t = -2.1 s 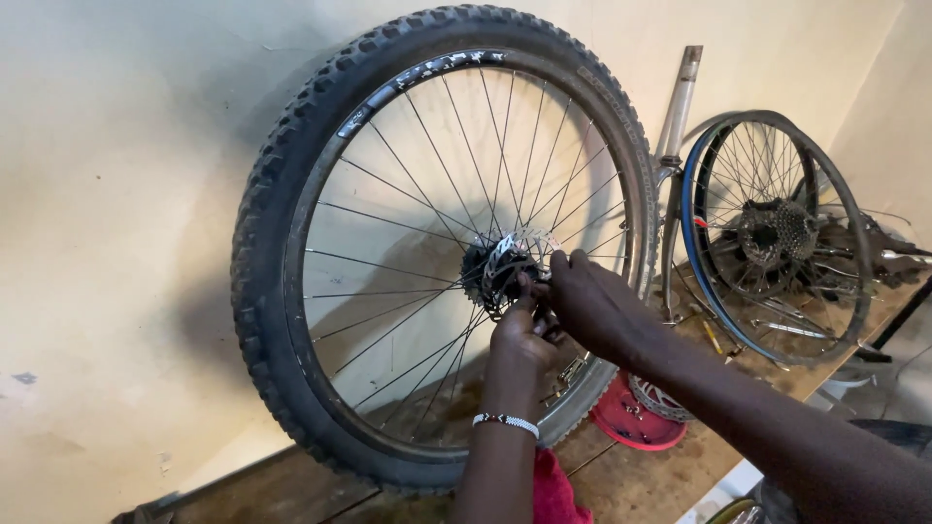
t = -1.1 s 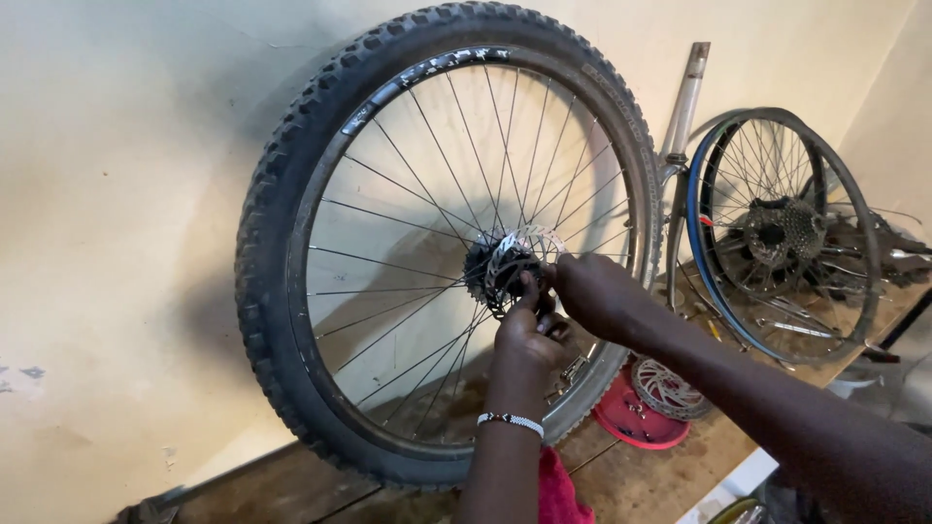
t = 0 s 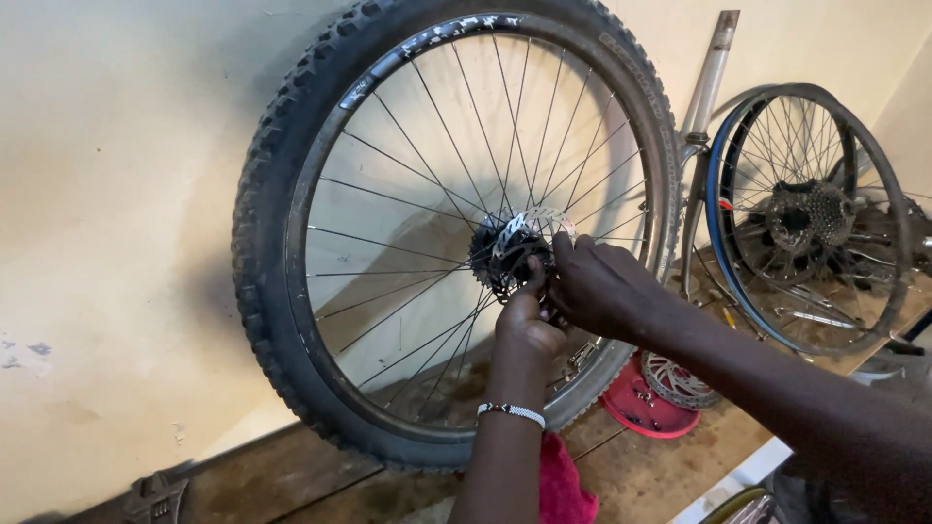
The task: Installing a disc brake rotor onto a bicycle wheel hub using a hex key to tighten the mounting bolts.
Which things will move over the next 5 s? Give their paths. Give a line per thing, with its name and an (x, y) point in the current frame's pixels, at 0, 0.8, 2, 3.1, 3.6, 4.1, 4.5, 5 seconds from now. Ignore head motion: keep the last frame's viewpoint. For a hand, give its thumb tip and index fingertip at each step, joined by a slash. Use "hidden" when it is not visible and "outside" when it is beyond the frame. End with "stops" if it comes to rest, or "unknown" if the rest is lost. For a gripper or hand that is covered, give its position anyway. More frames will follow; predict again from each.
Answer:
black folding hex key multi-tool: (553, 277) (553, 261) (573, 258) (549, 258) (560, 258) (559, 249) (545, 249) (567, 249)
left hand: (542, 248)/(550, 274) (528, 255)/(554, 270) (529, 259)/(550, 280) (529, 262)/(546, 287) (532, 267)/(551, 289) (532, 264)/(547, 288) (567, 317)/(571, 329) (581, 347)/(573, 306)
right hand: (548, 292)/(562, 259) (545, 234)/(564, 276) (553, 268)/(582, 260) (567, 284)/(566, 268) (553, 245)/(559, 272) (557, 246)/(571, 261) (535, 248)/(549, 259) (555, 247)/(582, 268)

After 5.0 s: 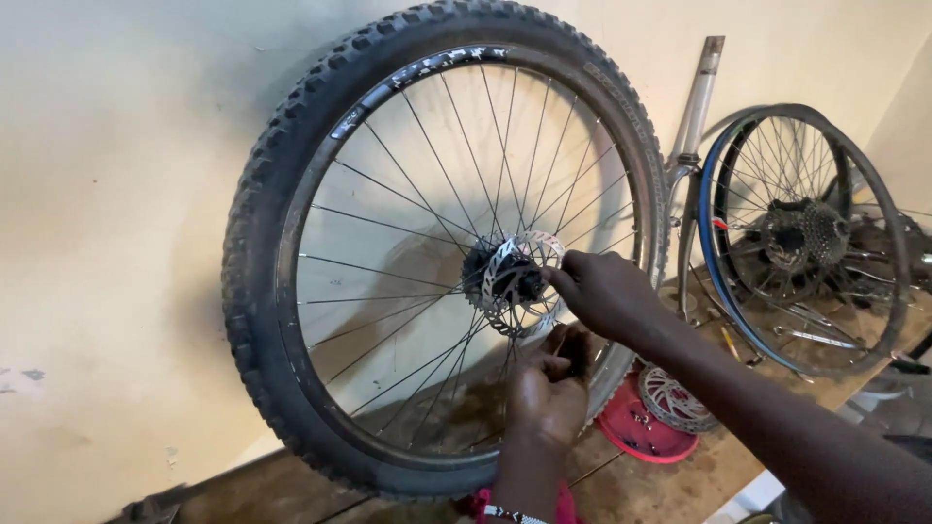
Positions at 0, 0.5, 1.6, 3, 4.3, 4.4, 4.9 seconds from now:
black folding hex key multi-tool: (553, 272) (610, 313) (601, 321) (590, 311) (556, 297) (554, 296) (555, 285)
left hand: (569, 370)/(562, 329) (517, 319)/(542, 329) (535, 292)/(549, 294) (545, 288)/(560, 285) (539, 259)/(548, 263) (546, 255)/(552, 261) (533, 264)/(529, 294)
right hand: (542, 270)/(569, 291) (586, 318)/(596, 304) (581, 335)/(578, 304) (572, 322)/(584, 307) (543, 306)/(547, 285) (542, 304)/(547, 287) (541, 293)/(547, 282)

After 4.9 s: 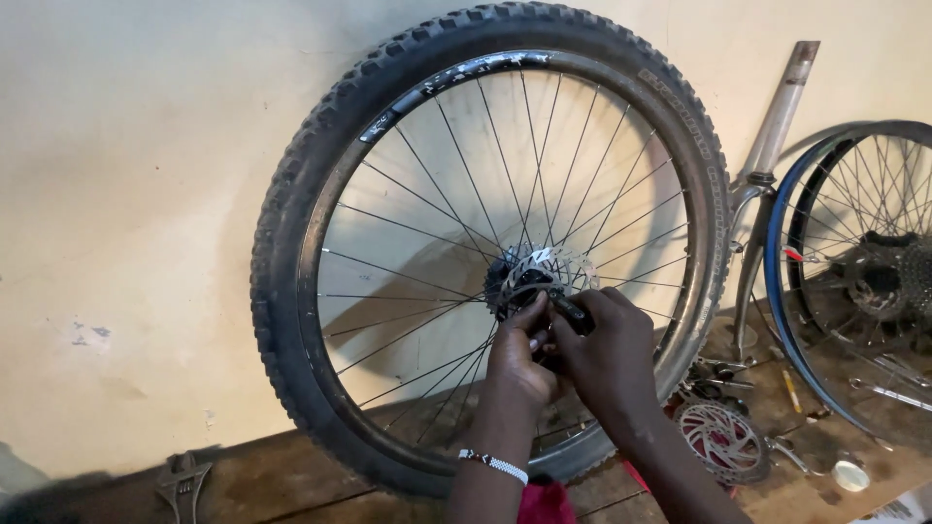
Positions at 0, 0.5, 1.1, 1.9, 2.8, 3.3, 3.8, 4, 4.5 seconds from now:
black folding hex key multi-tool: (572, 311) (580, 307) (577, 304) (583, 320) (583, 340) (572, 337) (572, 334) (564, 340) (581, 335)
left hand: (552, 286)/(543, 317) (549, 289)/(545, 319) (542, 292)/(557, 308) (563, 318)/(563, 309) (545, 300)/(557, 306) (550, 302)/(567, 320) (547, 300)/(566, 331) (551, 295)/(563, 304) (563, 314)/(583, 343)
right hand: (556, 318)/(565, 307) (549, 312)/(565, 309) (544, 306)/(569, 310) (551, 321)/(593, 312) (556, 320)/(591, 354) (568, 309)/(567, 367) (574, 305)/(561, 350) (566, 318)/(598, 360) (584, 311)/(578, 358)

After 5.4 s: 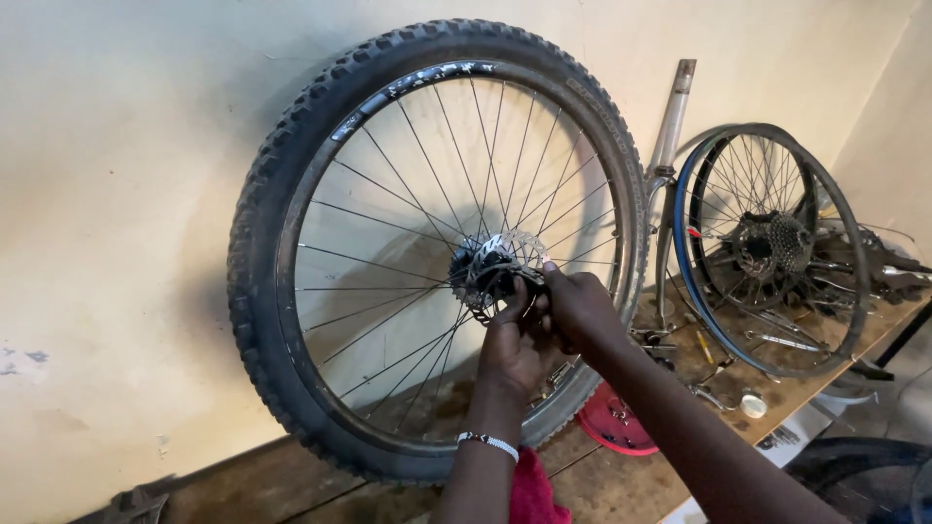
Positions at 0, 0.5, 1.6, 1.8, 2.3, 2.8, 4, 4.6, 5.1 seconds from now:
left hand: (519, 281)/(536, 296) (507, 281)/(530, 294) (517, 272)/(530, 286) (516, 268)/(533, 276) (506, 268)/(526, 278) (512, 272)/(534, 290) (519, 263)/(525, 277) (526, 272)/(537, 299) (499, 271)/(517, 295)
right hand: (543, 267)/(537, 307) (545, 273)/(552, 274) (532, 274)/(556, 288) (523, 291)/(540, 289) (519, 267)/(545, 290) (551, 271)/(542, 274) (523, 274)/(544, 326) (547, 272)/(540, 313) (534, 332)/(547, 308)

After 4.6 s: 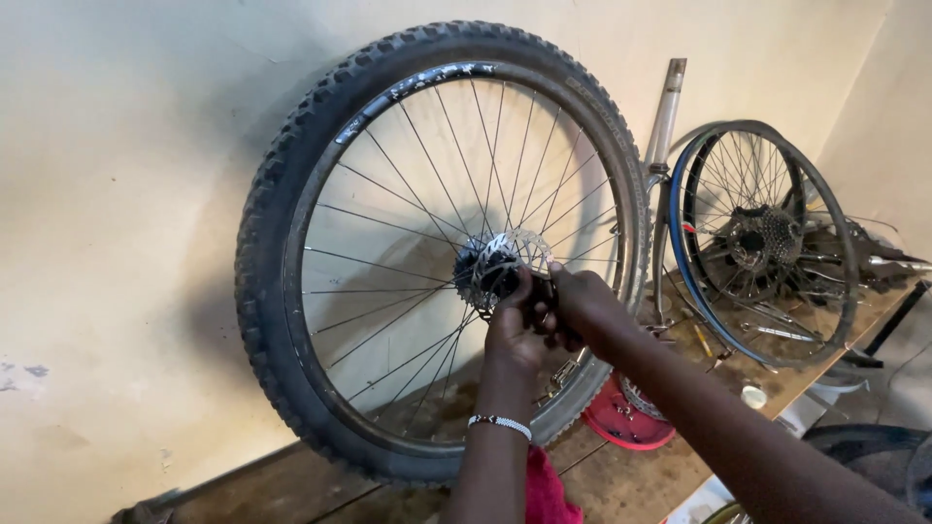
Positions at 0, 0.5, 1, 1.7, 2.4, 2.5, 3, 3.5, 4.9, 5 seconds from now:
black folding hex key multi-tool: (543, 290) (523, 289) (537, 282) (523, 273) (535, 290) (530, 288) (529, 293) (518, 285) (535, 278) (525, 280)
left hand: (524, 269)/(535, 295) (499, 268)/(517, 292) (524, 282)/(546, 291) (512, 265)/(529, 258) (529, 258)/(535, 282) (511, 255)/(540, 283) (510, 273)/(533, 272) (499, 271)/(528, 275) (510, 275)/(537, 284) (510, 272)/(535, 285)
right hand: (545, 268)/(540, 308) (535, 327)/(547, 304) (540, 271)/(538, 291) (516, 262)/(539, 298) (537, 268)/(539, 302) (539, 259)/(533, 288) (521, 273)/(557, 303) (534, 304)/(532, 292) (532, 265)/(532, 287) (531, 264)/(536, 295)

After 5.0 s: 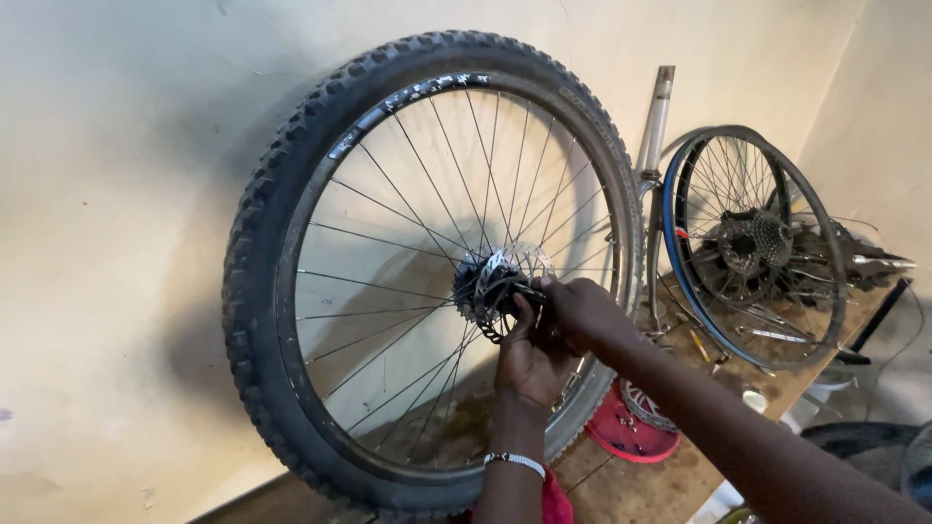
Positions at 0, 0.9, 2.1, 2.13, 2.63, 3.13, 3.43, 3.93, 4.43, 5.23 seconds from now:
black folding hex key multi-tool: (536, 297) (544, 287) (534, 296) (534, 297) (519, 290) (581, 300) (603, 439) (603, 492) (692, 470) hidden
red cloth rag: (555, 501) (555, 501) (555, 501) (555, 501) (555, 501) (555, 501) (535, 502) (448, 516) hidden hidden
left hand: (520, 289)/(546, 302) (520, 296)/(543, 291) (532, 293)/(536, 307) (531, 290)/(534, 303) (543, 381)/(561, 372) (547, 398)/(562, 401) (547, 511)/(536, 475) (428, 515)/(421, 518) (544, 508)/(544, 496) (647, 421)/(638, 414)
right hand: (542, 280)/(547, 313) (543, 277)/(544, 295) (527, 282)/(540, 298) (525, 286)/(544, 298) (510, 305)/(533, 312) (555, 312)/(583, 319) (577, 433)/(595, 448) (587, 480)/(587, 491) (671, 467)/(660, 467) (691, 419)/(705, 429)

